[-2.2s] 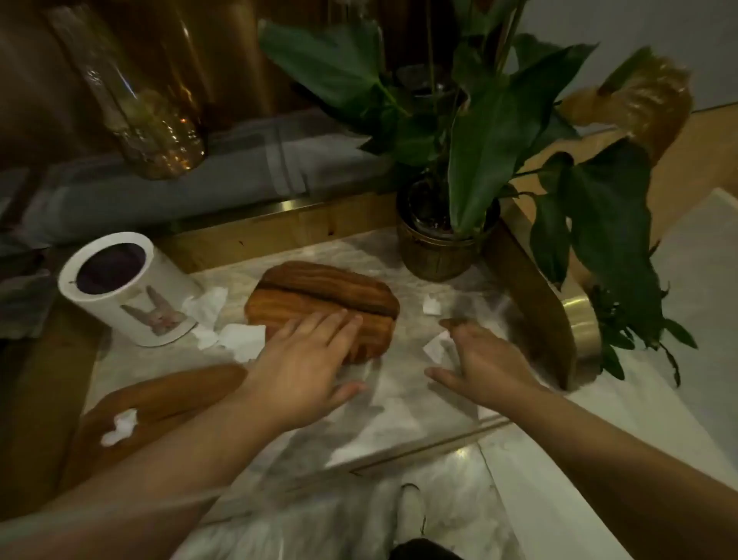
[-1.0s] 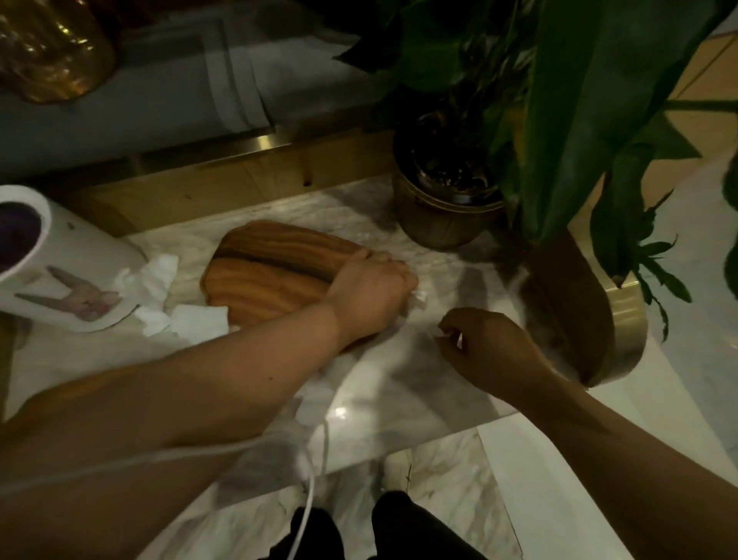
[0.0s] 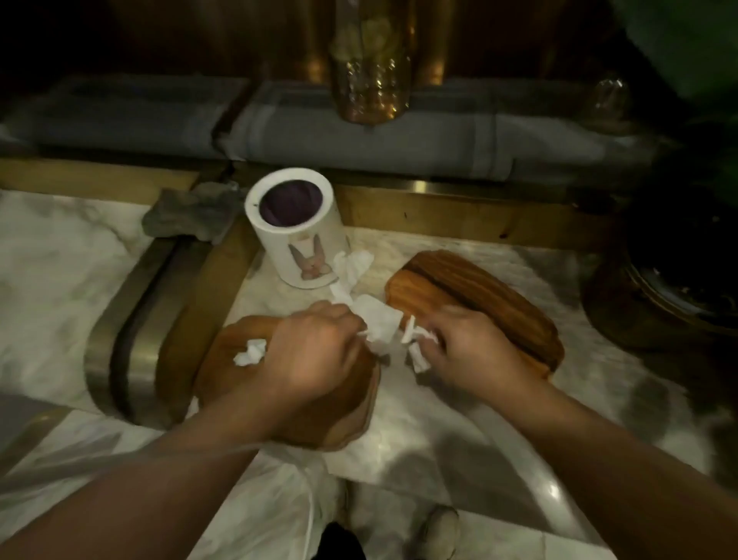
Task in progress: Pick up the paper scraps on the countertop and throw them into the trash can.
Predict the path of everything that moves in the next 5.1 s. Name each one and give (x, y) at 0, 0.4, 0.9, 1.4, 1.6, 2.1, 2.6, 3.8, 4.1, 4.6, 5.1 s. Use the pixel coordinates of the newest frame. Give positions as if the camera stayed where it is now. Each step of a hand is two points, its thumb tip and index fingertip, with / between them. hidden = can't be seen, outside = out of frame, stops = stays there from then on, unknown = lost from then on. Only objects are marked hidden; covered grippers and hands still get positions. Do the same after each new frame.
small white paper scrap: (364, 334) (266, 202) (267, 206) hidden hidden hidden hidden hidden hidden hidden hidden
crumpled white paper scrap: (416, 343) (299, 200) (286, 196) hidden hidden hidden hidden hidden hidden hidden hidden
broad white paper scrap: (378, 316) (378, 316) (378, 316) (368, 315) (368, 319) (386, 285) (355, 271) (317, 314) (305, 312) (289, 187) (290, 204)
small folded white paper scrap: (340, 293) (340, 293) (340, 293) (340, 293) (340, 293) (342, 294) (321, 311) hidden hidden hidden hidden
wrinkled white paper scrap: (352, 267) (352, 267) (352, 267) (352, 267) (352, 267) (352, 267) (347, 268) (311, 315) (297, 313) (284, 187) (288, 203)
small crumpled white paper scrap: (250, 352) (250, 352) (250, 352) (250, 352) hidden hidden hidden (254, 350) (260, 346) (244, 211) (273, 204)
left hand: (358, 338)/(358, 334) (259, 200)/(259, 199) (262, 205)/(261, 187) (307, 270)/(309, 250) (324, 294)/(323, 279) (346, 297)/(342, 292) (318, 307)/(313, 311) (247, 351)/(247, 347) (254, 346)/(253, 342) (237, 216)/(235, 222) (267, 197)/(267, 173)
right hand: (418, 332)/(420, 334) (308, 195)/(316, 194) (284, 198)/(291, 173) (365, 315)/(374, 304) (372, 312)/(377, 315) (392, 287)/(395, 286) (366, 277)/(361, 262) (308, 311)/(314, 309) (295, 307)/(303, 309) (284, 185)/(291, 185) (283, 216)/(288, 171)

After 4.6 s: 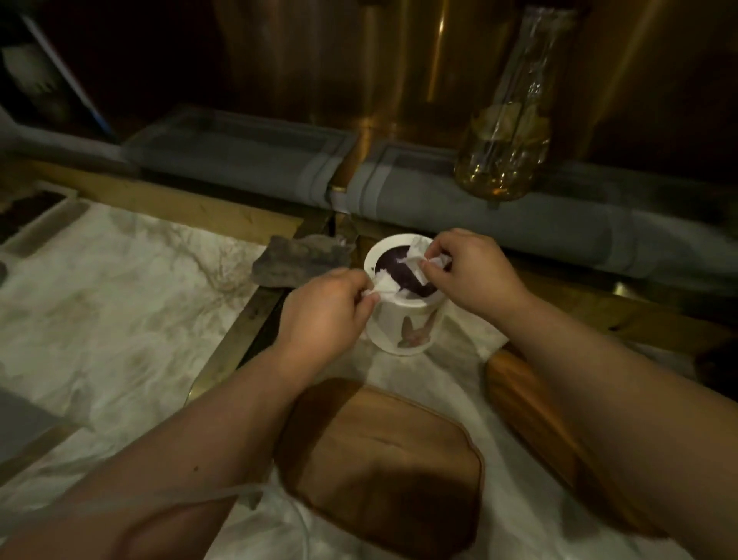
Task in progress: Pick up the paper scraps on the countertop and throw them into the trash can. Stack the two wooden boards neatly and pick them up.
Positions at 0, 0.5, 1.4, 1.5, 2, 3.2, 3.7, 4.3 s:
dark-striped wooden board: (565, 439) (565, 439) (607, 429) (608, 432) (591, 425) (433, 463) (411, 467) (386, 466)
wrinkled white paper scrap: (419, 259) (414, 273) hidden hidden hidden hidden hidden hidden
small crumpled white paper scrap: (384, 284) (401, 273) hidden hidden hidden hidden hidden hidden
left hand: (378, 289)/(370, 292) (399, 267)/(397, 239) (558, 395)/(558, 339) (553, 394)/(551, 340) (517, 368)/(495, 348) (331, 435)/(325, 425) (344, 450)/(313, 414) (340, 502)/(324, 480)
right hand: (424, 260)/(428, 259) (413, 289)/(419, 240) (626, 454)/(664, 409) (640, 465)/(678, 432) (672, 488)/(698, 504) (525, 470)/(539, 483) (501, 481)/(511, 500) (473, 441)/(494, 451)

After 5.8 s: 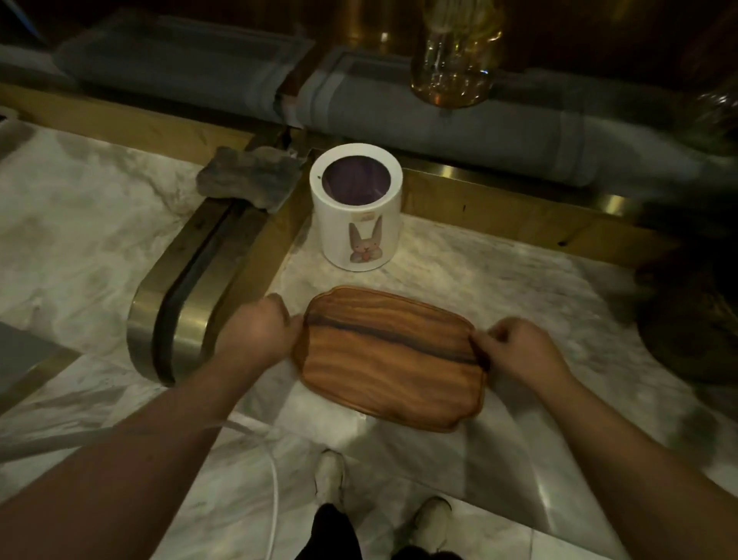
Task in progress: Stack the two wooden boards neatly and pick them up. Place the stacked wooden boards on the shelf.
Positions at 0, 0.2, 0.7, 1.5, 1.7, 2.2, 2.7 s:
dark-striped wooden board: (391, 356) (391, 356) (417, 316) outside hidden outside outside
plain brown wooden board: (387, 372) (388, 370) (414, 334) outside hidden outside outside
left hand: (300, 312)/(279, 318) (319, 309)/(299, 322) (317, 274)/(312, 290) outside outside outside outside
right hand: (472, 330)/(487, 351) (474, 362)/(492, 398) (535, 317)/(535, 338) unknown

